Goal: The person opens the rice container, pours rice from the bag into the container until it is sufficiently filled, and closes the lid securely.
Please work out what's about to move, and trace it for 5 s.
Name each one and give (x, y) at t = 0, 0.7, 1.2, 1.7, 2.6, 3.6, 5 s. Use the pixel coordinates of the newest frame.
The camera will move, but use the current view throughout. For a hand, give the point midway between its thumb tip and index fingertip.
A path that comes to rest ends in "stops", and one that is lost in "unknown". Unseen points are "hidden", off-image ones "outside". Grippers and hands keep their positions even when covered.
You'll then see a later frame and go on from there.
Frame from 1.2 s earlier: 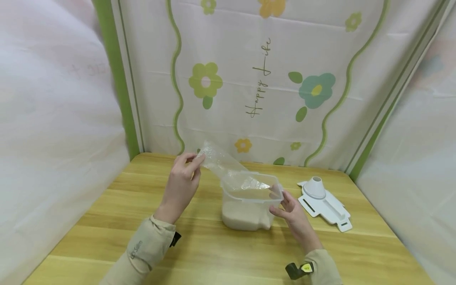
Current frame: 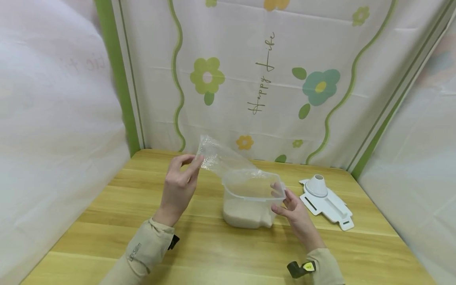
clear plastic bag: (227, 161) (215, 159) (185, 151) (161, 166) (164, 184) (166, 193) (166, 193)
left hand: (200, 162) (189, 165) (162, 161) (145, 171) (148, 188) (208, 185) (229, 195)

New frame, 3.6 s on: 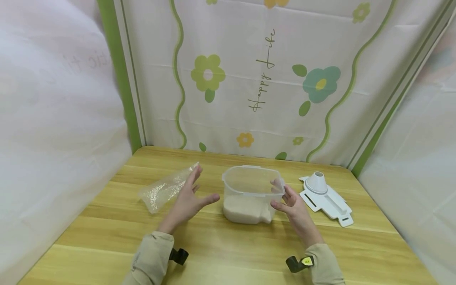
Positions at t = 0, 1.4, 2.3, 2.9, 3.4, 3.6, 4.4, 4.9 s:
left hand: (208, 181) (229, 191) stops
right hand: (274, 193) (276, 194) (317, 186) (339, 186) (339, 192) (338, 194) (336, 194) (333, 196)

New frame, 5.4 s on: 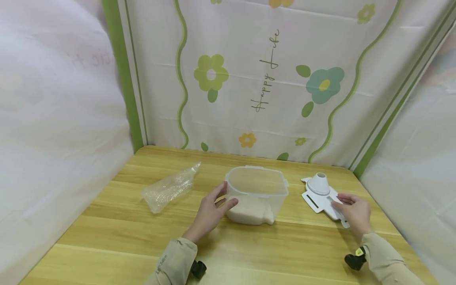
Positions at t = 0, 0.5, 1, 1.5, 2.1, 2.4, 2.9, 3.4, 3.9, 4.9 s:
white lid with spout: (327, 199) (326, 198) (327, 191) (322, 184) (313, 170) (309, 166) (293, 165) (275, 170) (264, 172) (258, 177)
right hand: (336, 200) (339, 199) (342, 193) (337, 187) (329, 174) (326, 170) (310, 166) (292, 167) (278, 170) (268, 172)

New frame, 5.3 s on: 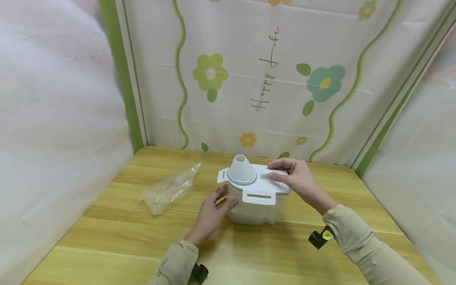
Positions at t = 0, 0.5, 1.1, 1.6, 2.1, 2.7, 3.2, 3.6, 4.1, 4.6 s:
left hand: (232, 194) (232, 193) (232, 193) (232, 193) (233, 194) (229, 193) (213, 172) (221, 171) (225, 175) (225, 176)
right hand: (268, 173) (268, 172) (267, 172) (269, 172) (278, 175) stops

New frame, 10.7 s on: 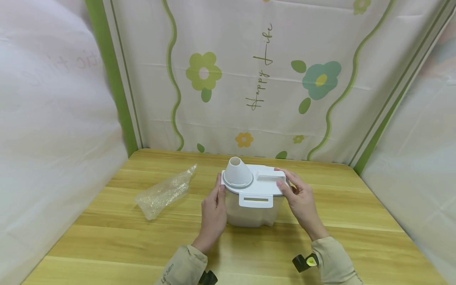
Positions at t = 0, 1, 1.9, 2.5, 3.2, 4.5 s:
left hand: (222, 180) (222, 181) (234, 172) (236, 176) stops
right hand: (278, 176) (278, 176) (293, 179) (291, 184) (288, 182) (287, 184)

